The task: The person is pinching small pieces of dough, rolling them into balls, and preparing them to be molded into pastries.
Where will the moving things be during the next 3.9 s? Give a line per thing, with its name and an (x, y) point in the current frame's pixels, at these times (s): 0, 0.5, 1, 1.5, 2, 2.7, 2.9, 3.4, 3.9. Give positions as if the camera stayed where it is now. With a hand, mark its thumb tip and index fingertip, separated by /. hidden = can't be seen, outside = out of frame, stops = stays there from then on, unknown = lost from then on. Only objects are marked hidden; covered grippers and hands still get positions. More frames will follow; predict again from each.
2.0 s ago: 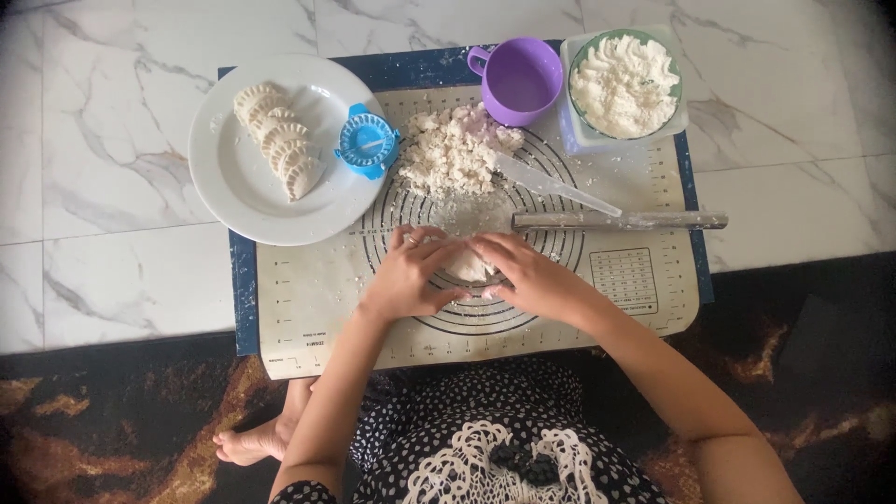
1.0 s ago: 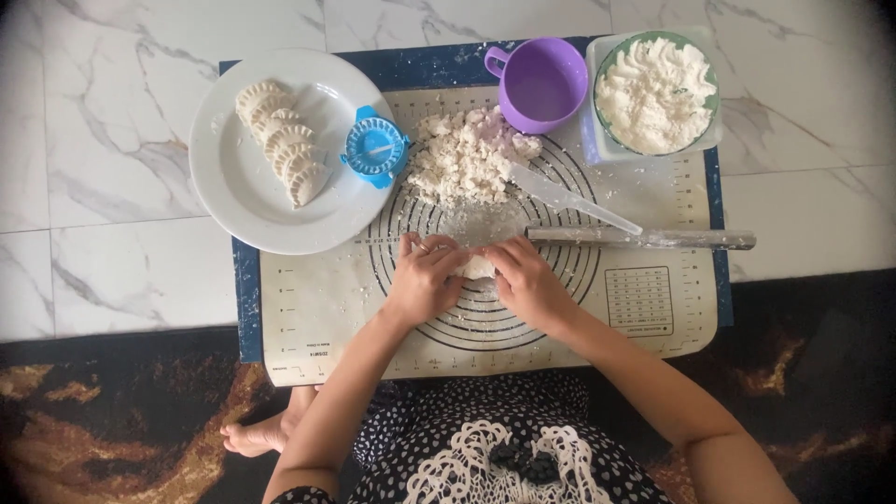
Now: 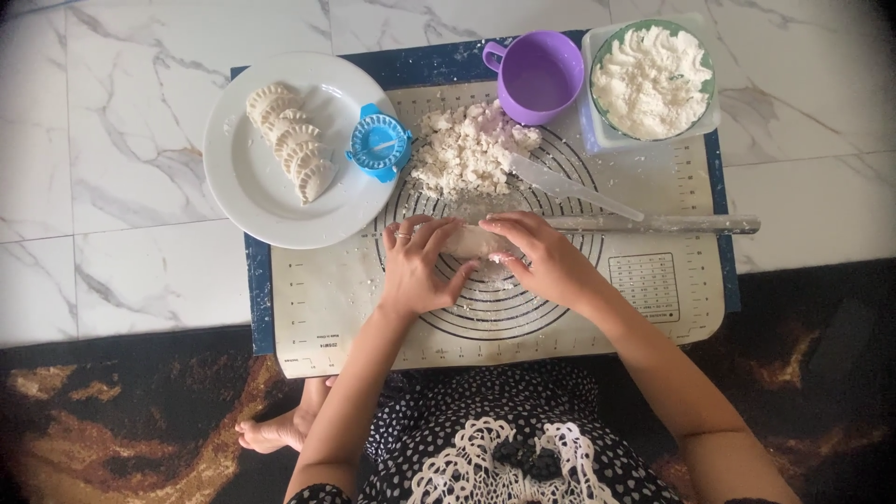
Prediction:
left hand: (477, 262)/(463, 222) (471, 259)/(476, 253) (466, 252)/(470, 248) (466, 244)/(454, 215) (462, 245)/(458, 222) (466, 240)/(451, 228) (461, 258)/(454, 227) (467, 250)/(448, 231) (463, 237)/(446, 231)
right hand: (505, 254)/(484, 222) (486, 261)/(470, 224) (487, 260)/(473, 229) (495, 252)/(469, 222) (492, 267)/(469, 228) (495, 255)/(473, 220) (493, 256)/(466, 222) (482, 245)/(462, 226) (485, 233)/(464, 222)

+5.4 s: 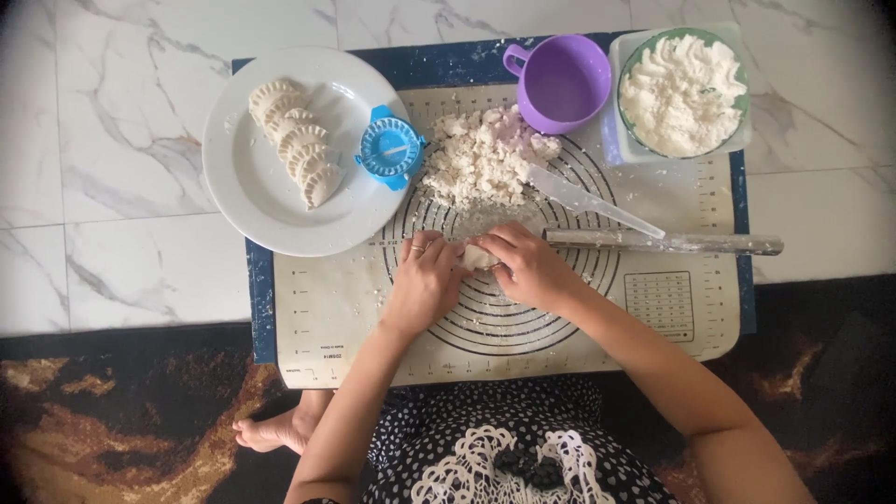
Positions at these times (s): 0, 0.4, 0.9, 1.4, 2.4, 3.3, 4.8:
left hand: (475, 270)/(464, 250) (466, 259)/(459, 253) (467, 249)/(462, 241) (486, 281)/(470, 237) (485, 277)/(468, 237) (500, 290)/(491, 247) (478, 262)/(476, 254)
right hand: (500, 261)/(475, 244) (503, 254)/(477, 245) (498, 252)/(482, 230) (514, 267)/(493, 249) (524, 255)/(492, 217) (531, 293)/(508, 194) (513, 248)/(500, 208)

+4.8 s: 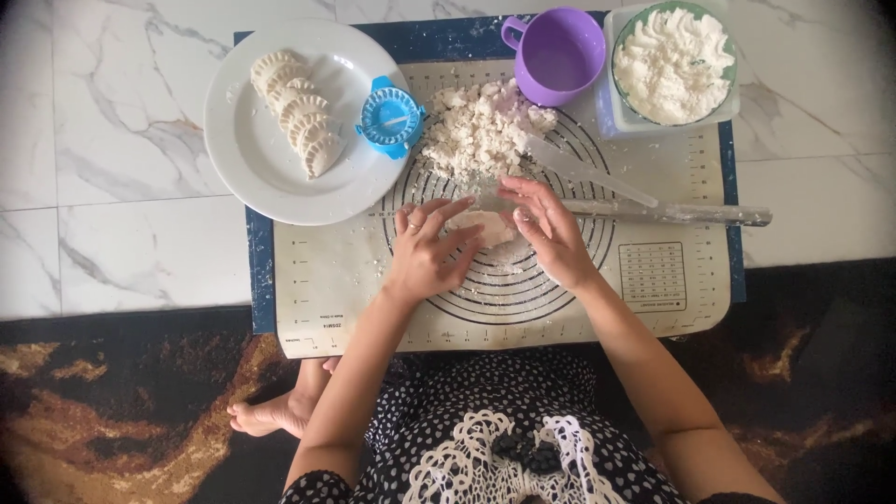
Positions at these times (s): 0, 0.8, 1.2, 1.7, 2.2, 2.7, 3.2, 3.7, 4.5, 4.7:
small lump of white dough: (482, 227) (488, 231) (489, 233) (489, 230) (471, 231) (499, 197) (533, 225) (538, 223) (468, 222) (468, 220)
left hand: (479, 237)/(478, 229) (478, 213)/(478, 213) (483, 220)/(478, 218) (475, 207)/(480, 206) (414, 195)/(435, 170) (415, 195)/(419, 178) (420, 196)/(423, 185) (421, 198)/(424, 188) (457, 237)/(464, 195) (473, 245)/(471, 201)
right hand: (515, 217)/(502, 180) (517, 219)/(502, 187) (516, 216)/(503, 185) (516, 217)/(502, 187) (467, 253)/(451, 208) (490, 169)/(474, 165) (561, 155)/(538, 209) (572, 164)/(555, 219) (495, 234)/(472, 171) (508, 240)/(489, 209)

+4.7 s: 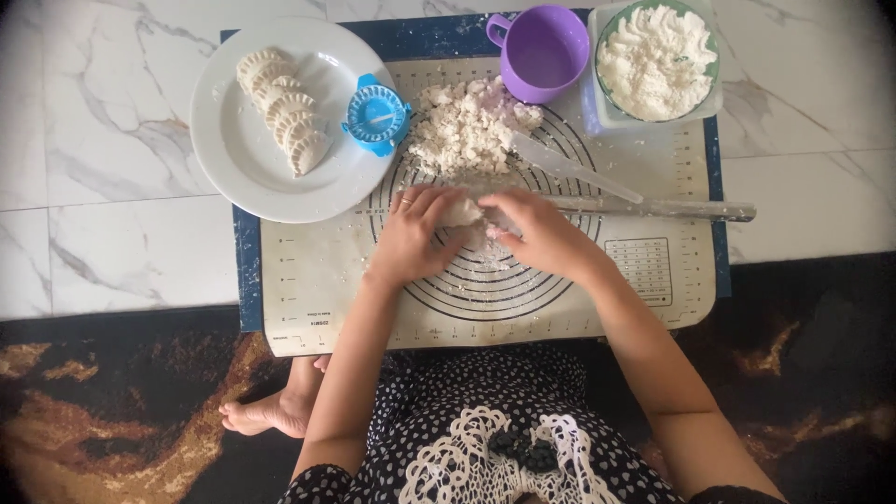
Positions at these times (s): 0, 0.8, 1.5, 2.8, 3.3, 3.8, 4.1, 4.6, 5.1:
small lump of white dough: (462, 211) (433, 184) (458, 201) (462, 210) (463, 206) (464, 207) (460, 207) (463, 208) (482, 235)
left hand: (467, 236)/(465, 192) (444, 201)/(422, 170) (469, 220)/(446, 175) (474, 224)/(459, 208) (472, 220)/(457, 213) (470, 216)/(456, 212) (473, 220)/(451, 199) (441, 206)/(435, 181) (476, 254)/(473, 215)
right hand: (502, 231)/(482, 201) (500, 237)/(480, 228) (514, 225)/(508, 209) (480, 222)/(472, 220) (481, 220)/(474, 216) (484, 219)/(474, 217) (485, 219)/(471, 213) (471, 213)/(468, 195) (493, 253)/(480, 204)

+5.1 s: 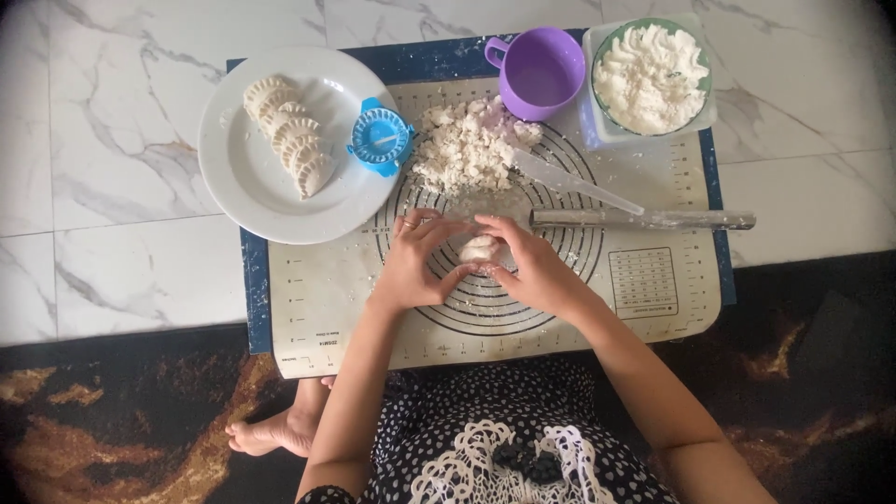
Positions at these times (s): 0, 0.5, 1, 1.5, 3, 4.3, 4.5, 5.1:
small lump of white dough: (480, 251) (477, 232) (471, 227) (469, 222) (471, 228) (478, 219) stops
left hand: (475, 270)/(470, 231) (469, 246)/(466, 216) (468, 238)/(463, 215) (467, 230)/(459, 220) (468, 242)/(463, 234) (474, 227)/(462, 214) (471, 224)/(461, 215) (464, 232)/(463, 222)
right hand: (491, 268)/(477, 222) (484, 246)/(470, 208) (483, 239)/(470, 205) (496, 230)/(468, 206) (501, 241)/(483, 228) stops

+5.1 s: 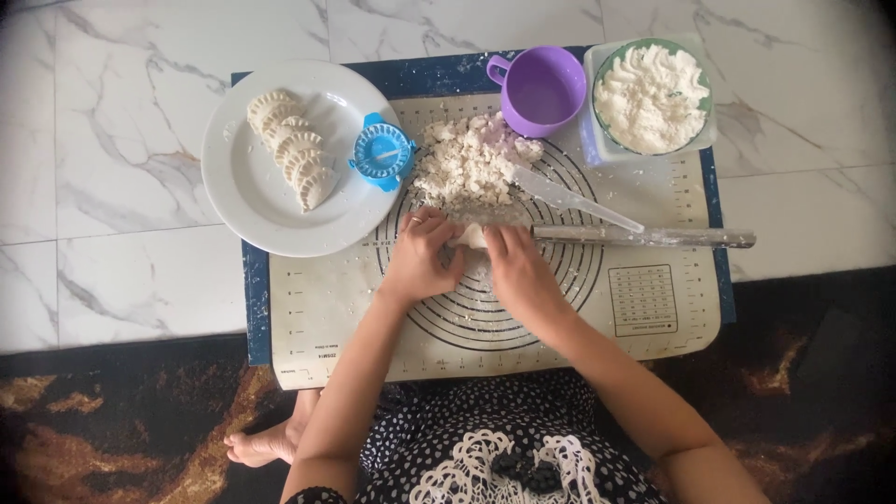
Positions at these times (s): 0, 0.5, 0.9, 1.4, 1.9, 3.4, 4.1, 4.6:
small lump of white dough: (472, 237) (469, 253) (474, 255) (466, 247) (471, 246) stops
left hand: (462, 248)/(461, 239) (477, 271)/(466, 240) (478, 275)/(469, 240) (473, 260)/(462, 232) (469, 254)/(462, 239) (481, 280)/(460, 241) (472, 262)/(458, 242) (467, 250)/(454, 247)
right hand: (500, 254)/(480, 231) (502, 276)/(483, 251) (494, 271)/(477, 239) (494, 257)/(472, 234) (500, 258)/(477, 240) (489, 283)/(468, 233) (491, 265)/(470, 236) (489, 261)/(470, 235)

